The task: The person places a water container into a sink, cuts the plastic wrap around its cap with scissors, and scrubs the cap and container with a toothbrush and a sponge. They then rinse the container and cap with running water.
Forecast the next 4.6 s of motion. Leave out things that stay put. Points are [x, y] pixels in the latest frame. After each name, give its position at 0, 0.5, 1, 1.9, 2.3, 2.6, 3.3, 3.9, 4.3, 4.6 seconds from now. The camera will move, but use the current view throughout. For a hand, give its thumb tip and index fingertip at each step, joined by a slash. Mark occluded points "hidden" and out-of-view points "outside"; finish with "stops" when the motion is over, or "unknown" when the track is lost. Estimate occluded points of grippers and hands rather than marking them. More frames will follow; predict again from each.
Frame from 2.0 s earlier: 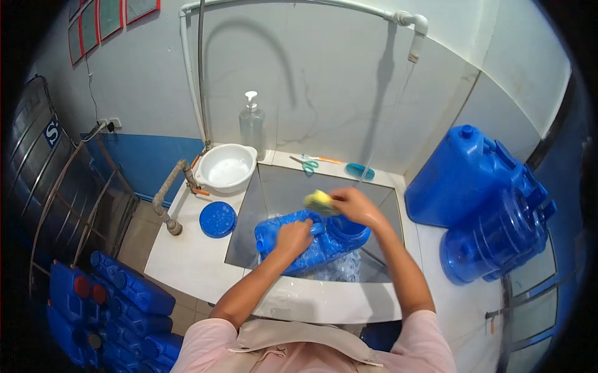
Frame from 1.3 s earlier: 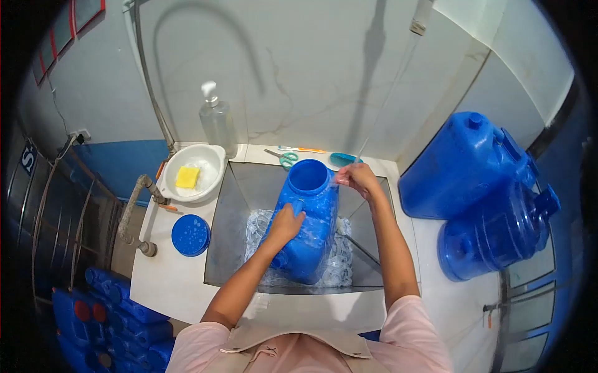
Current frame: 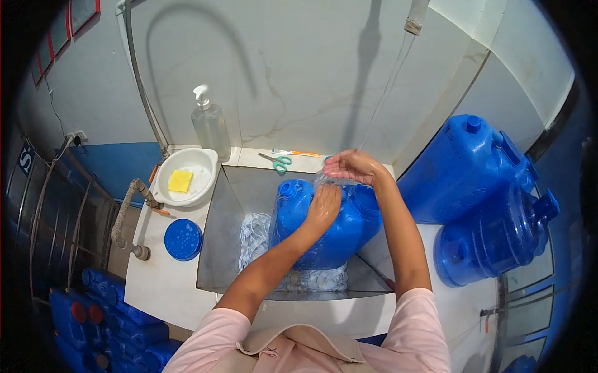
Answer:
blue plastic water container: [325, 227] [324, 224] [325, 222] [315, 227] [307, 229] [293, 224] [328, 225] [331, 226] [326, 226] [312, 229]
left hand: [338, 201]/[336, 189] [347, 199]/[348, 188] [348, 200]/[350, 193] [319, 197]/[315, 187] [302, 208]/[305, 192] [274, 206]/[266, 196] [343, 197]/[342, 187] [350, 202]/[352, 192] [337, 198]/[331, 187] [320, 213]/[308, 202]
right hand: [339, 166]/[328, 165] [336, 160]/[328, 164] [329, 158]/[321, 161] [344, 174]/[339, 175] [342, 173]/[339, 175] [341, 174]/[337, 178] [341, 160]/[334, 164] [340, 167]/[331, 168] [345, 166]/[341, 169] [319, 186]/[324, 191]

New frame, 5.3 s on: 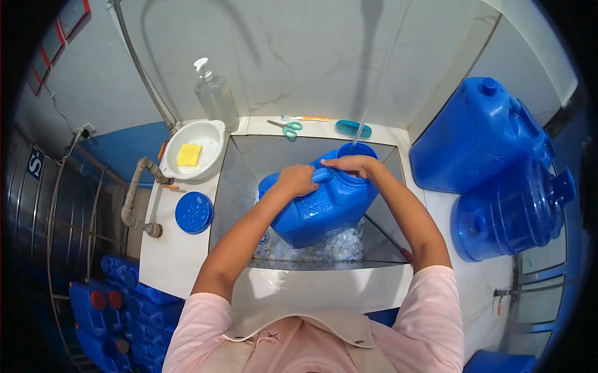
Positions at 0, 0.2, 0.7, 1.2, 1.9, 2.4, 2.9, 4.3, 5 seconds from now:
blue plastic water container: [320, 200] [318, 200] [320, 198] [303, 205] [267, 198] [269, 204] hidden [214, 199] [222, 197]
teal-handled scissors: [288, 128] [288, 128] [288, 128] [288, 128] [288, 128] [288, 128] [286, 128] [350, 178] [348, 193]
plastic wrap seal: hidden hidden hidden hidden hidden [335, 174] hidden [308, 182] [315, 185]
left hand: [319, 187]/[310, 178] [318, 190]/[310, 183] [318, 192]/[310, 184] [282, 210]/[276, 202] [202, 187]/[192, 196] [176, 204]/[166, 207] unknown
right hand: [320, 163]/[322, 177] [325, 151]/[325, 160] [317, 166]/[317, 173] [351, 133]/[348, 135] [332, 156]/[333, 156] [331, 160]/[331, 168] [290, 134]/[294, 128] [358, 189]/[351, 174] [356, 205]/[359, 194]

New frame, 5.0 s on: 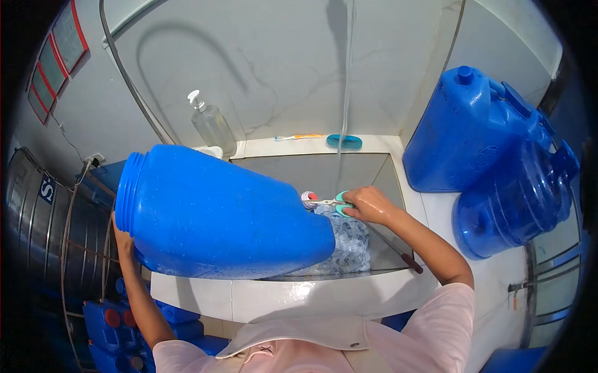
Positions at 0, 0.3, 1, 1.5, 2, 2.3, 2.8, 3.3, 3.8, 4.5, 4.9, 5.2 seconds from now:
blue plastic water container: [222, 216] [221, 216] [221, 218] [217, 210] [219, 209] [218, 210] [221, 218] [254, 202] [299, 209] [328, 203] [323, 208] [325, 210]
teal-handled scissors: [335, 202] [340, 211] [332, 190] [310, 202] [306, 201] [304, 196] [325, 193] [360, 175] [306, 146] stops
plastic wrap seal: [308, 200] [309, 202] [312, 206] [312, 210] [310, 208] [309, 209] [330, 219] hidden hidden hidden hidden hidden
left hand: [134, 221]/[132, 221] [134, 220]/[132, 218] [137, 216]/[136, 214] [139, 211]/[138, 208] [140, 208]/[140, 205] [139, 211]/[139, 207] [138, 217]/[138, 212] [185, 209]/[185, 201] [277, 208]/[271, 203] [331, 170]/[327, 170] [330, 175]/[321, 182] [285, 194]/[290, 199]
right hand: [343, 214]/[347, 203] [339, 215]/[348, 225] [330, 202]/[329, 189] [318, 207]/[308, 198] [315, 204]/[310, 194] [311, 202]/[307, 192] [324, 204]/[324, 204] [359, 177]/[367, 175] [320, 148]/[319, 147] [334, 141]/[330, 145] [329, 172]/[334, 159] [325, 192]/[338, 167]

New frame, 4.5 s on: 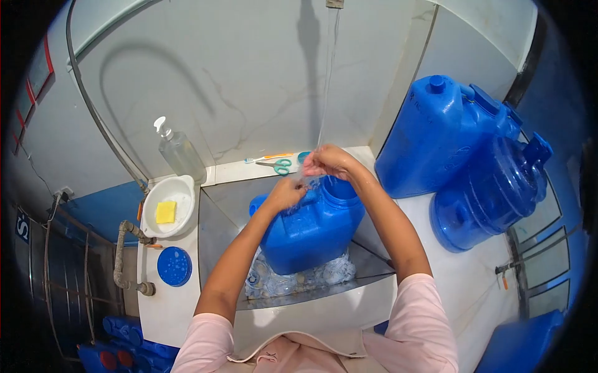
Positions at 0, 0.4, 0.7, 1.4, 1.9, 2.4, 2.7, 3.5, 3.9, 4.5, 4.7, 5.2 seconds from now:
blue plastic water container: [310, 224] [305, 229] [308, 231] [260, 214] [263, 209] [321, 197] [333, 188] [295, 231] [302, 227] [311, 227] [297, 231] [297, 233]
left hand: [309, 191]/[304, 191] [309, 195]/[299, 203] [265, 220]/[270, 224] [188, 254]/[204, 251] [167, 238]/[185, 234] [374, 143]/[347, 105] [388, 146]/[360, 109] [288, 219]/[284, 202] [303, 201]/[294, 193] [324, 196]/[310, 188] [301, 201]/[285, 204] [292, 204]/[286, 211]
right hand: [311, 162]/[306, 166] [308, 193]/[310, 179] [306, 214]/[316, 187] [291, 131]/[310, 128] [330, 165]/[337, 167] [325, 219]/[316, 216] [350, 216]/[343, 211] [296, 203]/[303, 179] [310, 168]/[306, 173] [313, 159]/[309, 164] [314, 163]/[311, 169] [314, 155]/[309, 162]

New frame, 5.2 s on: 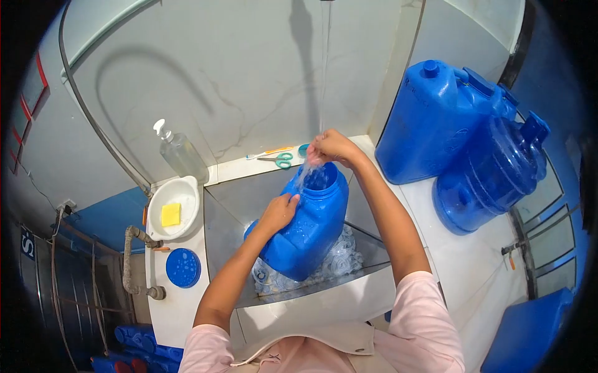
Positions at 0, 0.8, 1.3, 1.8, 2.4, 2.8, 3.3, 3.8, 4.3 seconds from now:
blue plastic water container: [304, 224] [307, 225] [269, 180] [239, 176] [251, 207] [294, 202] [300, 187] [312, 235] [274, 250]
left hand: [297, 196]/[291, 203] [293, 202]/[293, 210] [230, 229]/[236, 239] [163, 234]/[177, 232] [155, 253]/[167, 250] [182, 158]/[203, 144] [287, 91]/[282, 86] [302, 231]/[290, 214] [246, 256]/[237, 254]
right hand: [315, 145]/[311, 152] [306, 205]/[305, 182] [294, 125]/[297, 97] [295, 89]/[314, 85] [294, 122]/[308, 123] [324, 204]/[316, 207] [325, 203]/[315, 201] [318, 209]/[337, 189] [331, 191]/[330, 192]

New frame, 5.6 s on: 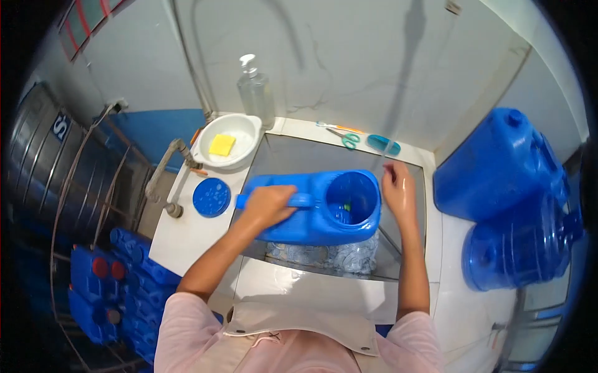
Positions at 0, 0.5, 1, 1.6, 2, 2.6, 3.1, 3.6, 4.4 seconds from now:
blue plastic water container: [313, 207] [330, 229] [355, 147] [375, 163] [375, 168] [379, 172] [379, 172] [350, 168] [355, 205]
orange valve handle: [198, 171] [198, 171] [193, 172] [186, 157] [185, 159] [182, 155] [183, 156] [190, 161] [207, 171]
left hand: [294, 206]/[292, 195] [271, 195]/[266, 183] [197, 170]/[199, 171] [181, 155]/[181, 152] [182, 156]/[184, 153] [188, 159]/[176, 151] [188, 159]/[178, 151] [202, 169]/[199, 161] [354, 202]/[352, 191]
right hand: [383, 175]/[383, 164] [354, 212]/[382, 193] [378, 209]/[373, 199] [363, 212]/[354, 203] [368, 214]/[359, 207] [368, 213]/[360, 205] [370, 213]/[362, 204] [387, 218]/[382, 208] [376, 191]/[382, 182]

